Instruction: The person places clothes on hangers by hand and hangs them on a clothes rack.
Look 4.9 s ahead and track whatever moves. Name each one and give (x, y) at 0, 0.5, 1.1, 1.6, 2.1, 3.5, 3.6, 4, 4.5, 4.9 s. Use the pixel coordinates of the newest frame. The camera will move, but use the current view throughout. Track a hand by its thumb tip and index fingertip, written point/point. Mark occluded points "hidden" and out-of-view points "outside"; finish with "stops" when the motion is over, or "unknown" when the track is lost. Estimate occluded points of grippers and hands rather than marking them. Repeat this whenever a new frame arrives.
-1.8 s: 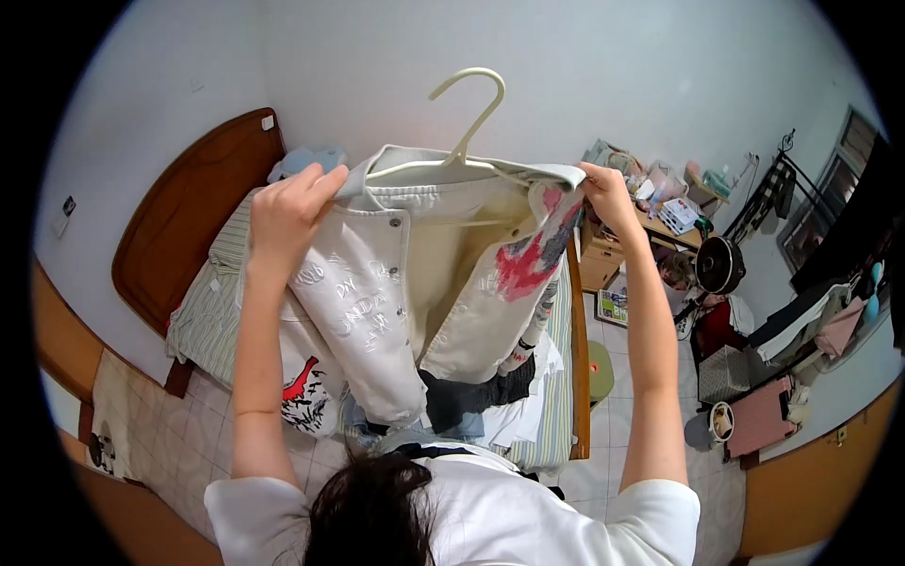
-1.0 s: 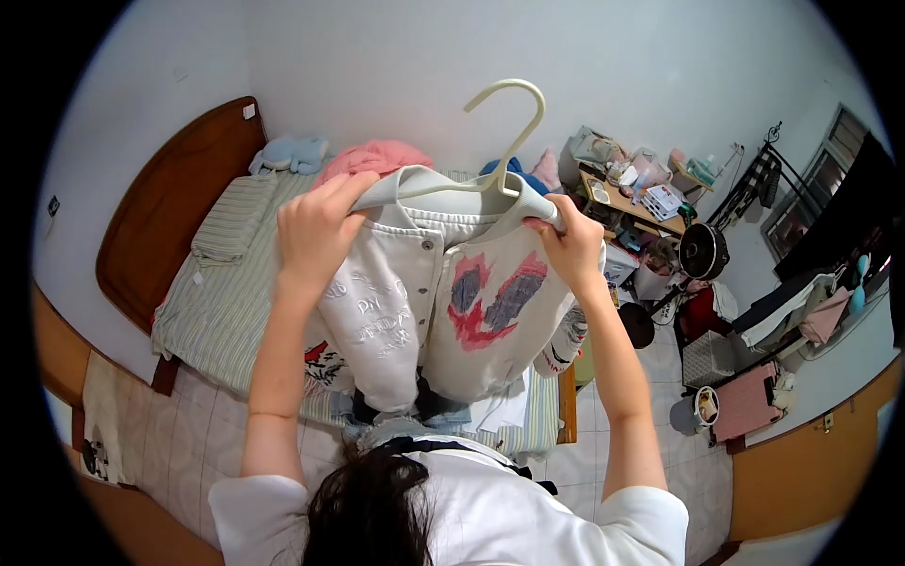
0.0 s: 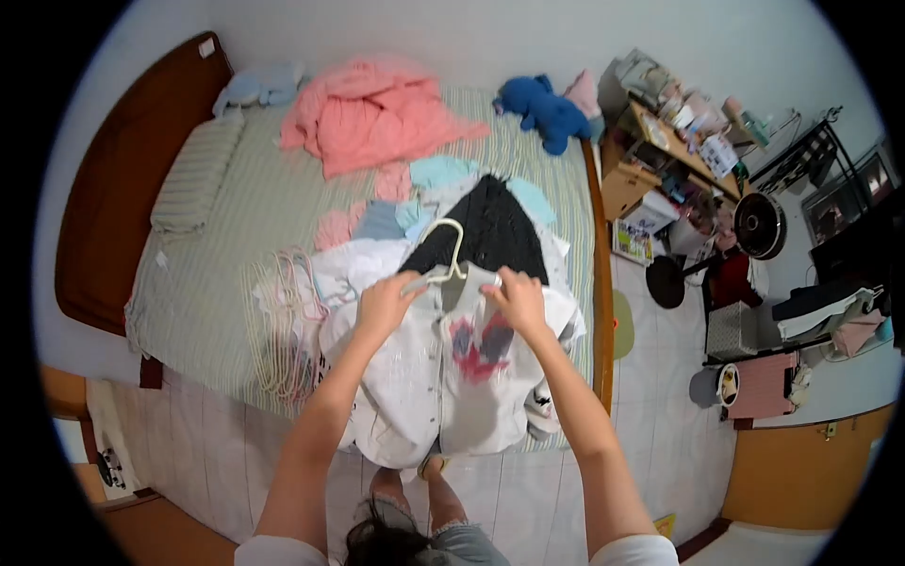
white jacket with pink print: (441, 365) (439, 342) (440, 333) (438, 333) (436, 331) stops
cream plastic hanger: (452, 275) (445, 260) (436, 249) (436, 249) (436, 249) (436, 249) (436, 249) (434, 252) (444, 268) (443, 245)
left hand: (422, 290)/(415, 280) (418, 280)/(420, 257) (433, 302)/(434, 291) (435, 296)/(430, 295) (432, 301)/(435, 297) (434, 306)/(433, 300) (432, 306)/(432, 300) (401, 279)/(397, 270) (408, 296)/(394, 294) (379, 272)/(371, 254)
right hand: (484, 290)/(502, 287) (465, 277)/(466, 260) (447, 284)/(447, 277) (446, 303)/(440, 298) (439, 303)/(440, 297) (439, 309)/(442, 302) (439, 309)/(441, 301) (489, 277)/(493, 258) (481, 280)/(485, 260) (506, 266)/(518, 260)

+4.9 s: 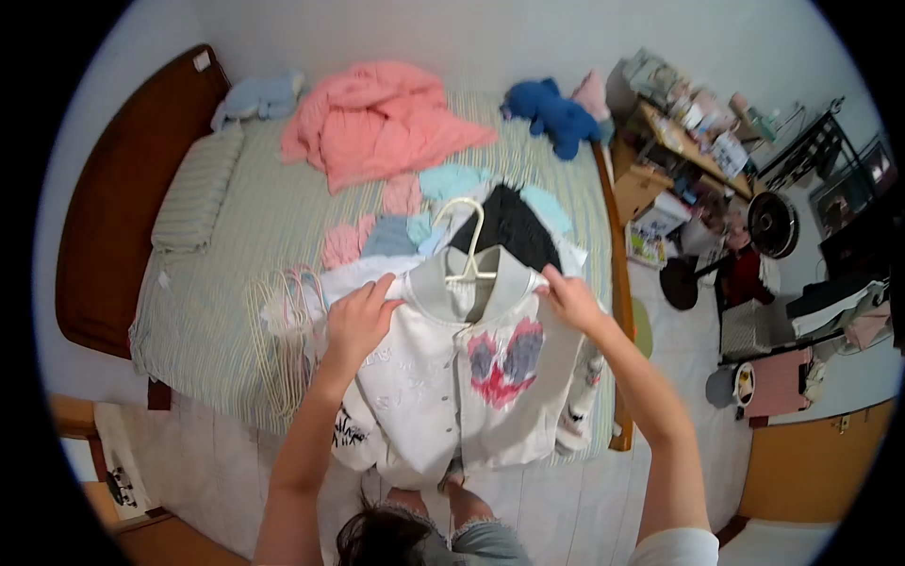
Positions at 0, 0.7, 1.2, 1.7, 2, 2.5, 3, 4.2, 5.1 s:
white jacket with pink print: (460, 368) (436, 442) (107, 477) (75, 429) (76, 385) (116, 323) (181, 304) (192, 297) (192, 297)
cream plastic hanger: (470, 273) (414, 18) hidden hidden hidden (93, 263) (186, 245) (191, 223) (191, 223)
black fringed knit cardigan: (509, 226) (509, 226) (509, 226) (509, 226) (509, 226) (509, 226) (509, 226) (509, 226) (480, 322)

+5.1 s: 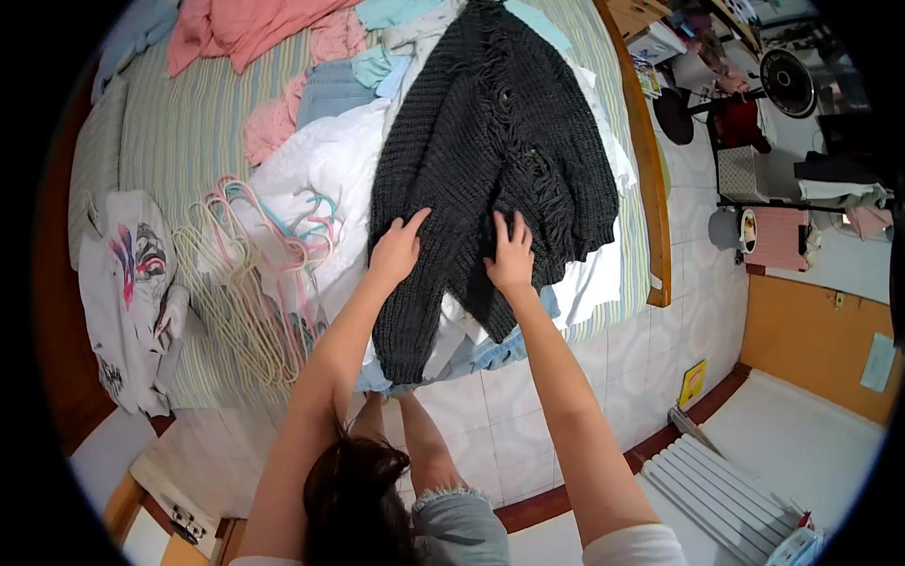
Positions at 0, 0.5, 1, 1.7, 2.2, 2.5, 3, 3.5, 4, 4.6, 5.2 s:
black fringed knit cardigan: (488, 170) (447, 158) (454, 183) (457, 174) (449, 188) (444, 192) (452, 192) (509, 224) (463, 229) (480, 238) hidden
left hand: (417, 243)/(426, 210) (249, 188)/(254, 162) (328, 241)/(321, 203) (454, 231)/(423, 220) (452, 267)/(419, 252) (448, 253)/(432, 216) (422, 209)/(435, 173) (449, 257)/(432, 234) (424, 229)/(411, 207) (363, 213)/(358, 178) unknown
right hand: (490, 262)/(500, 214) (463, 284)/(469, 246) (421, 345)/(412, 317) (583, 238)/(570, 223) (572, 313)/(567, 305) (498, 209)/(494, 191) (527, 171)/(531, 155) (691, 194)/(678, 191) (499, 205)/(491, 170) (613, 138)/(605, 111) unknown

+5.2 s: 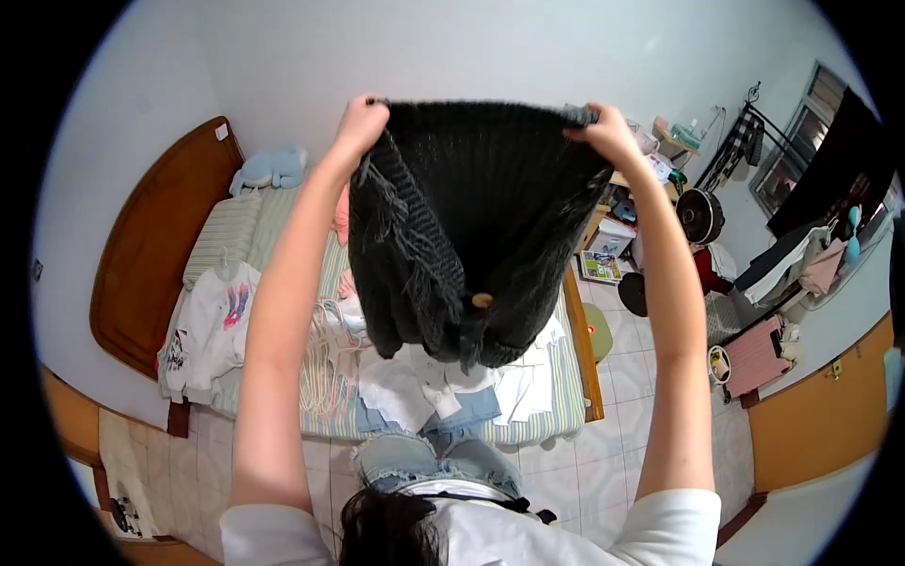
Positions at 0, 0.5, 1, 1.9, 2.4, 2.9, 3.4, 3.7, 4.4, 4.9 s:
black fringed knit cardigan: (470, 226) (464, 183) (440, 309) (429, 371) (434, 363) (434, 363) (434, 363) (430, 367) (436, 356) (437, 339)
cream plastic hanger: hidden hidden hidden (315, 335) (313, 341) (309, 318) (401, 300) (447, 299) (460, 312) (453, 312)
left hand: (382, 108)/(391, 105) (346, 16)/(348, 10) (378, 194)/(379, 177) (331, 350)/(328, 342) (312, 366)/(307, 362) (311, 334)/(312, 333) (409, 325)/(411, 310) (417, 328)/(401, 316) (393, 289)/(396, 294) (409, 265)/(409, 263)
right hand: (566, 132)/(574, 114) (587, 14)/(605, 12) (499, 183)/(514, 178) (384, 312)/(380, 299) (331, 352)/(329, 343) (319, 348)/(326, 339) (409, 338)/(413, 313) (464, 332)/(463, 321) (506, 331)/(493, 333) (507, 317)/(490, 324)

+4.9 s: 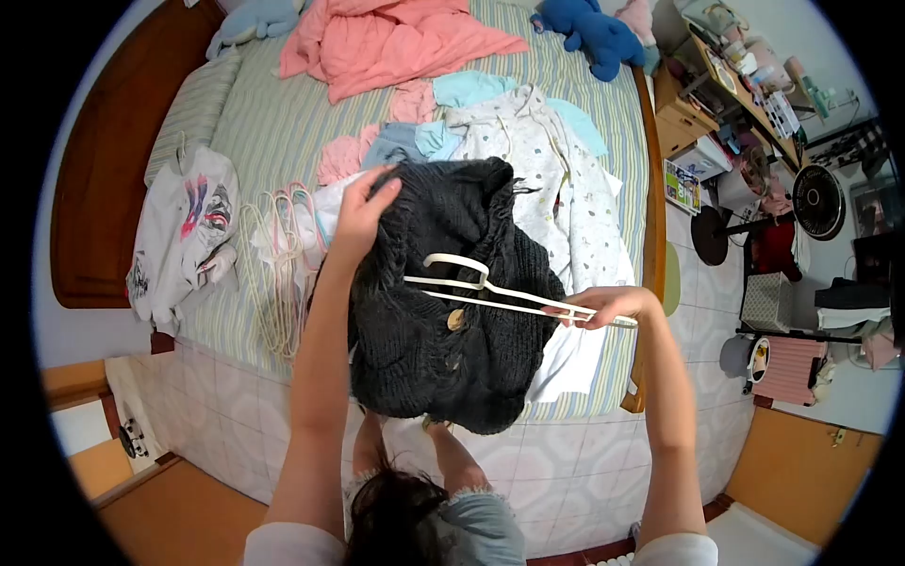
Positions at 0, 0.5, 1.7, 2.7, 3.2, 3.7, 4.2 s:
black fringed knit cardigan: (450, 297) (437, 311) (420, 317) (432, 317) (438, 375) (465, 513) (486, 563)
cream plastic hanger: (484, 293) (444, 279) (352, 280) (327, 292) (191, 466) hidden hidden
left hand: (397, 181)/(402, 171) (409, 237)/(420, 200) (305, 266)/(314, 259) (291, 272)/(295, 268) (98, 447)/(132, 396) unknown
right hand: (589, 329)/(550, 316) (507, 332)/(469, 315) (463, 235)/(477, 219) (537, 229)/(532, 222) unknown

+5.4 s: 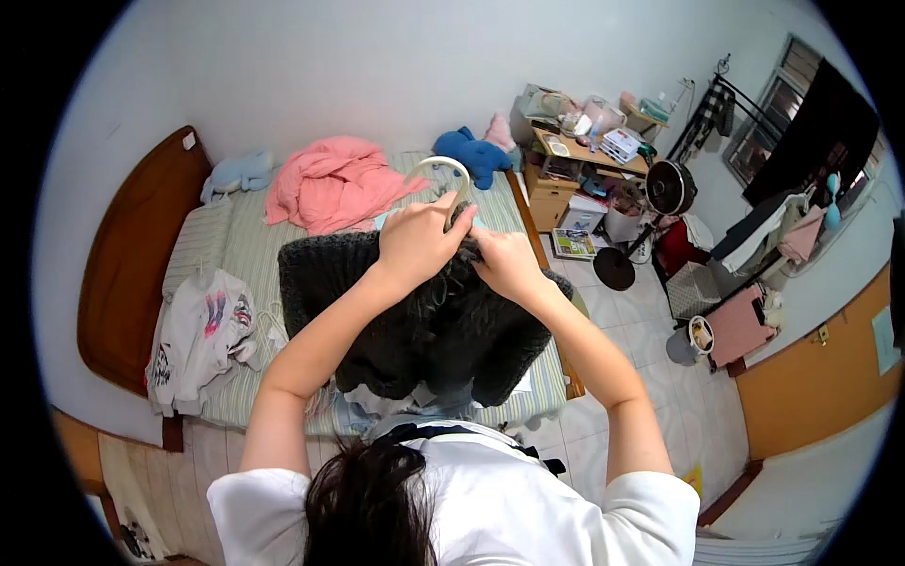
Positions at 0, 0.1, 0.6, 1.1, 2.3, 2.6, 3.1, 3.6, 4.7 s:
black fringed knit cardigan: (431, 323) (426, 325) (434, 325) (444, 322) (443, 336) (432, 330) (418, 336) (383, 328) (144, 381)
cream plastic hanger: (450, 226) (439, 225) (458, 231) (485, 249) (444, 250) (436, 245) (425, 243) (384, 245) (135, 316)
left hand: (471, 215)/(456, 206) (465, 234)/(445, 204) (354, 254)/(375, 217) (336, 232)/(350, 211) (367, 264)/(362, 261) (358, 257)/(352, 254) (350, 246)/(339, 250) (330, 274)/(307, 227) (108, 336)/(102, 327)
right hand: (480, 261)/(474, 234) (473, 256)/(464, 231) (494, 242)/(492, 224) (524, 267)/(511, 241) (553, 252)/(563, 247) (540, 263)/(556, 258) (517, 267)/(525, 255) (479, 255)/(494, 258) (170, 320)/(177, 315)

